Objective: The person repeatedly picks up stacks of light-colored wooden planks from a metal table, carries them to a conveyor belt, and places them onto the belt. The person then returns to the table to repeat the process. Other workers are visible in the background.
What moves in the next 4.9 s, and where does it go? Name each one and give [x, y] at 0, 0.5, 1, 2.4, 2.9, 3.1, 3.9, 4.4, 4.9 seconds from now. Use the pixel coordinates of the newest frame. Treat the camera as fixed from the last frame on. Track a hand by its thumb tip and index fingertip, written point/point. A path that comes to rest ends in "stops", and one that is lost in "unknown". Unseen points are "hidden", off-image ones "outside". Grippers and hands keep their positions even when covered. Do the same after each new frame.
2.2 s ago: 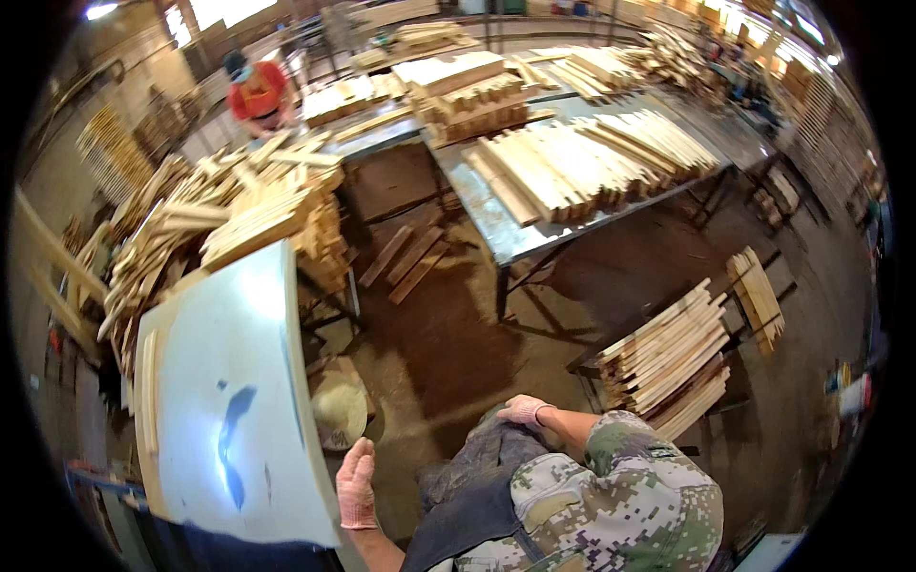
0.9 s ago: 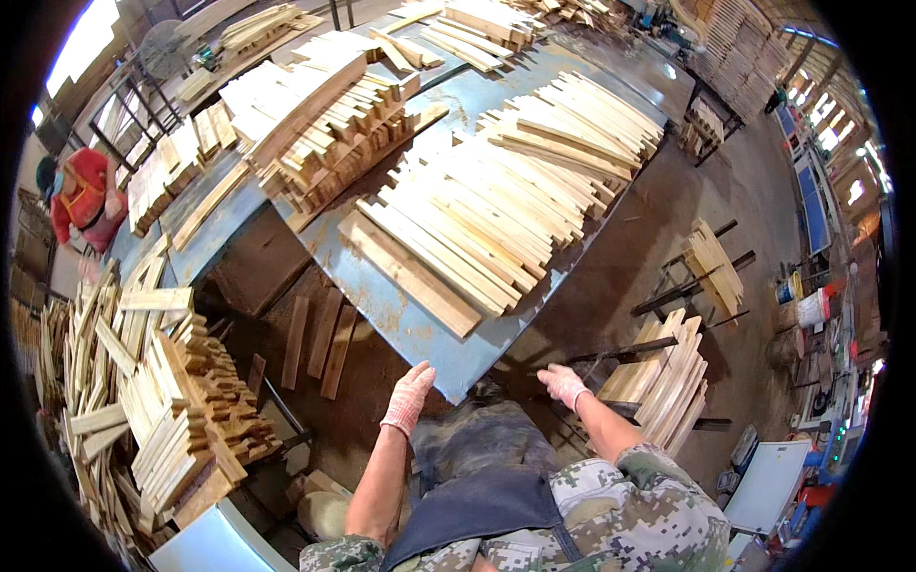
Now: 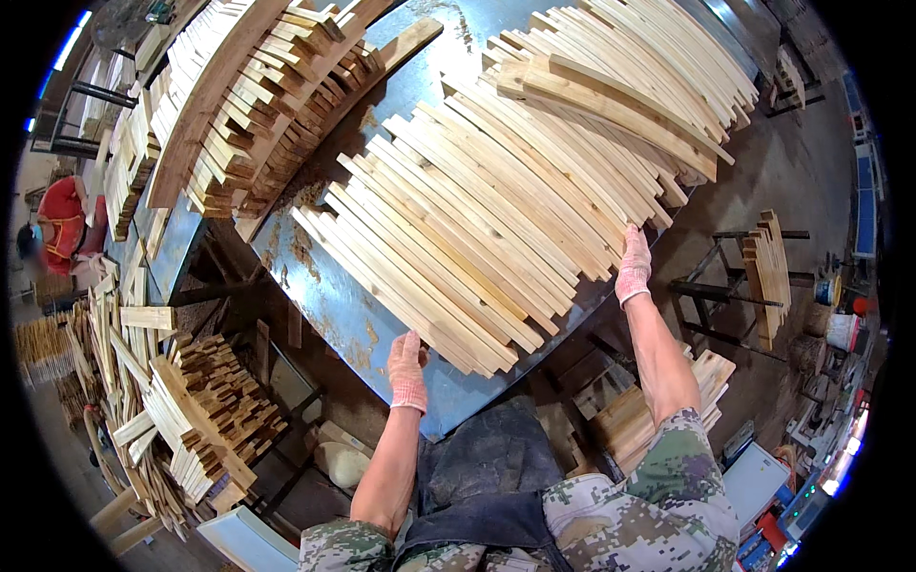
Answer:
wide batch of pale wooden planks: [458, 236] [421, 262] [417, 258] [316, 462] [339, 563] [360, 570] outside outside outside
left hand: [409, 331]/[418, 337] [343, 326]/[343, 329] [344, 297]/[326, 293] [328, 529]/[311, 502] outside outside outside outside outside
right hand: [634, 226]/[629, 223] [578, 284]/[575, 275] [538, 194]/[518, 189] [337, 353]/[338, 349] [275, 540]/[283, 536] [294, 560]/[298, 559] outside outside outside

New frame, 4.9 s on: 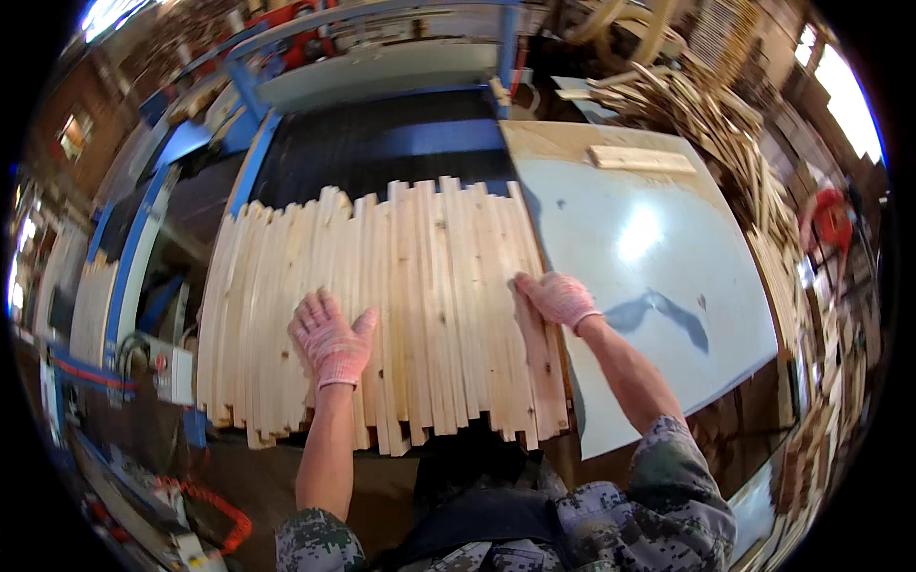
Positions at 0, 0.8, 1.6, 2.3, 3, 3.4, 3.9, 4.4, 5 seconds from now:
wide batch of pale wooden planks: [447, 312] [409, 303] [437, 303] [444, 290] [432, 134] [432, 134] [432, 134] hidden hidden
left hand: [367, 314]/[316, 291] [337, 308]/[300, 290] [345, 312]/[307, 295] [189, 381]/[153, 373] [326, 462]/[350, 451] [454, 472]/[455, 464] [467, 449]/[458, 448] [580, 426]/[571, 434] [624, 420]/[616, 418]
right hand: [520, 278]/[538, 299] [548, 323]/[548, 299] [556, 326]/[556, 306] [588, 327]/[575, 321] [535, 394]/[521, 384] [537, 494]/[534, 497] [545, 533]/[536, 538] [601, 535]/[595, 531] [597, 541]/[588, 541]

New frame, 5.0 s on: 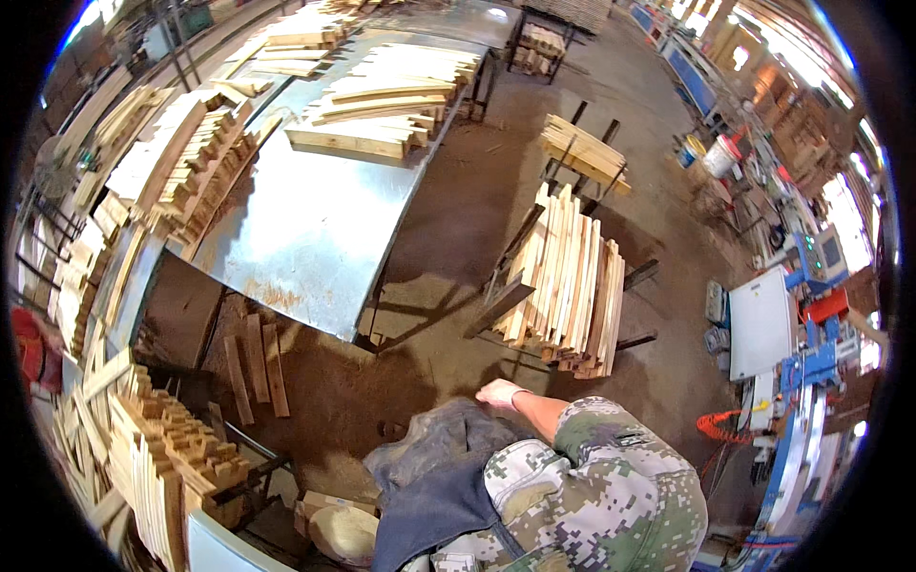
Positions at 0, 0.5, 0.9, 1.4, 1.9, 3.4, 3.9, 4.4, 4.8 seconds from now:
small bunch of wooden planks: [379, 103] [379, 103] [375, 100] [374, 98] [367, 98] [554, 182] [614, 278] [599, 281] [591, 286]
left hand: [385, 514]/[393, 522] [282, 398]/[287, 405] [335, 407]/[345, 413] [331, 366]/[340, 371] [331, 334]/[346, 343] [318, 395]/[324, 403] [339, 391]/[334, 394] [336, 391]/[334, 401] [364, 367]/[364, 378]
right hand: [475, 398]/[480, 399] [411, 284]/[416, 277] [395, 122]/[399, 102] [386, 112]/[382, 100] [386, 111]/[375, 100] [557, 193]/[560, 195] [610, 290]/[627, 297] [591, 283]/[599, 296] [584, 294]/[588, 305]

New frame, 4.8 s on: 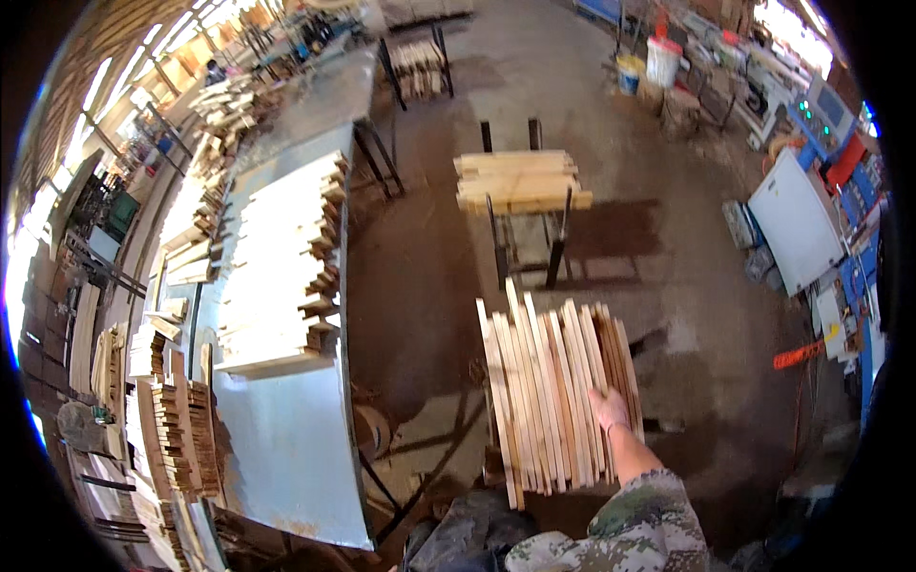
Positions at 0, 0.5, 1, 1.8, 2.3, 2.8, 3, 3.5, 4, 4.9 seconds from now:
small bunch of wooden planks: [598, 386] [605, 387] [579, 386] hidden hidden hidden hidden hidden hidden hidden
narrower batch of pale wooden planks: [275, 326] [275, 326] [275, 326] [275, 326] [287, 321] [285, 344] [301, 368] [276, 353] [252, 419] hidden
left hand: [398, 548]/[403, 554] [399, 532]/[405, 539] [406, 562]/[414, 568] [347, 532]/[356, 532] [311, 457]/[316, 461] [278, 388]/[278, 396] [274, 404]/[274, 411] [274, 390]/[275, 397] [256, 453]/[258, 461] unknown
right hand: [595, 392]/[607, 392] [599, 395]/[610, 395] [562, 365]/[587, 338] [359, 332]/[364, 305] [326, 257]/[337, 234] [331, 300]/[342, 289] [314, 310]/[321, 301] [285, 316]/[307, 318] [275, 361]/[291, 366] outside

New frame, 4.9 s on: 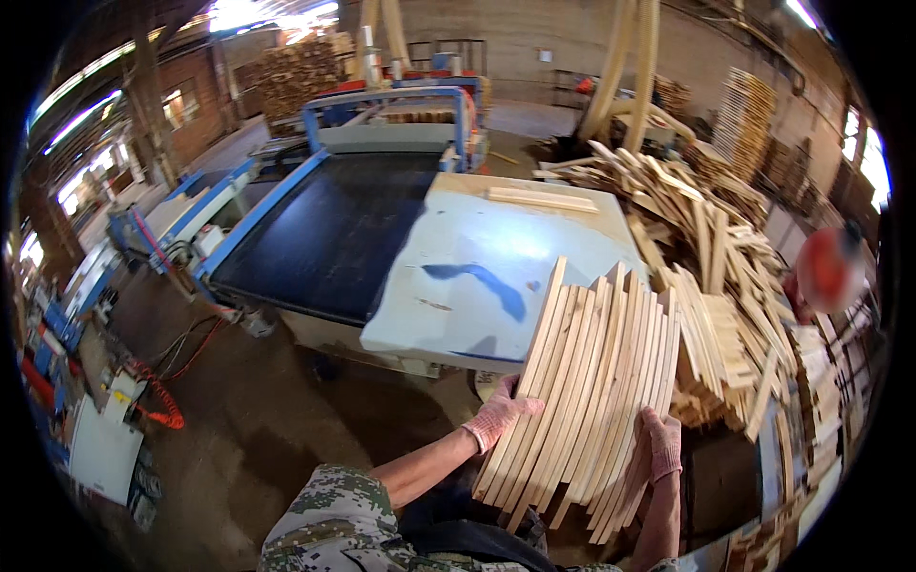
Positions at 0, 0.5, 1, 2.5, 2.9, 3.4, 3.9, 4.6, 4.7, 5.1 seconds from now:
narrower batch of pale wooden planks: [587, 400] [494, 304] [357, 242] [305, 195] hidden hidden hidden hidden hidden hidden
left hand: [541, 403]/[530, 379] [467, 307]/[448, 309] [356, 254]/[333, 244] [373, 256]/[385, 258] [514, 433]/[525, 434] [630, 462]/[632, 461] [711, 497]/[705, 498] [781, 471]/[775, 473] [783, 470]/[775, 473] [796, 439]/[789, 432]
right hand: [650, 413]/[646, 419] [556, 312]/[560, 319] [409, 270]/[424, 263] [414, 421]/[428, 429] [475, 546]/[465, 548] [494, 564]/[486, 565] [647, 548]/[639, 554] [779, 463]/[772, 471] stops

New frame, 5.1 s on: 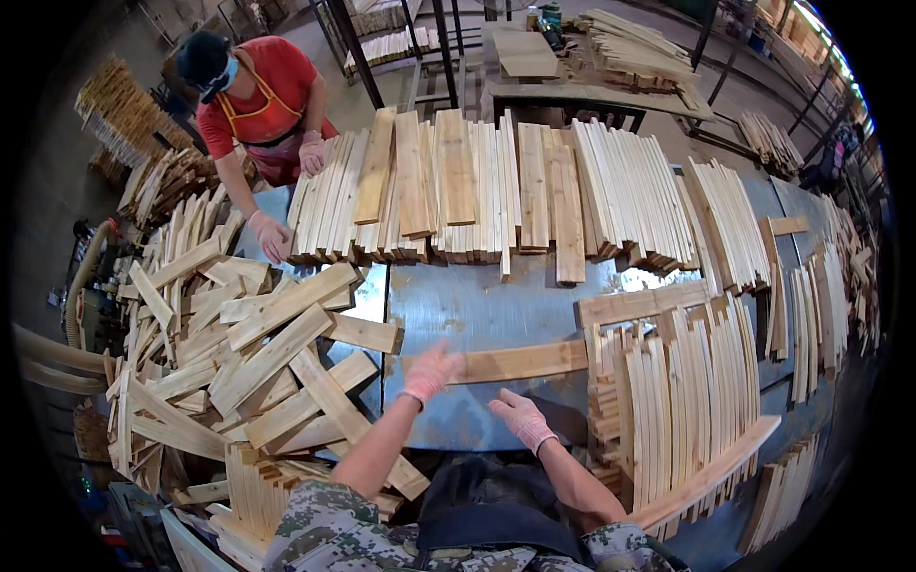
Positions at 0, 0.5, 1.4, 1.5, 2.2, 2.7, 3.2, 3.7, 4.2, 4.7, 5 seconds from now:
pair of tan wooden planks: [414, 174] [412, 164] [436, 209] [438, 209] [439, 200] stops
tan knotty wooden plank: [457, 167] [457, 167] [455, 166] [454, 166] [494, 198] [490, 216] [479, 227] [555, 246] [722, 449] [713, 497] [714, 489]
yellowish wooden planks: [375, 164] [375, 164] [375, 164] [375, 164] [372, 166] [404, 176] [468, 222] [543, 233] [722, 432] [713, 484] [710, 478]
pale pinkish wooden plank: [708, 475] [708, 475] [708, 475] [708, 475] [708, 475] [708, 475] [708, 475] [708, 475] [702, 475] [707, 495] [711, 491]
left hand: [462, 356]/[444, 339] [443, 224]/[408, 199] [455, 277]/[435, 253] [457, 278]/[435, 253] [393, 215]/[359, 189] [415, 231]/[401, 217] [492, 314]/[473, 288] [511, 361]/[514, 328] [637, 489]/[663, 451] [656, 521]/[649, 501] [662, 515]/[638, 490]
right hand: [492, 403]/[503, 391] [486, 326]/[498, 314] [458, 227]/[490, 193] [457, 231]/[488, 205] [497, 281]/[514, 268] [500, 292]/[514, 277] [485, 316]/[503, 303] [513, 359]/[541, 339] [685, 484]/[694, 488] [702, 487]/[696, 490] [690, 493]/[693, 485]

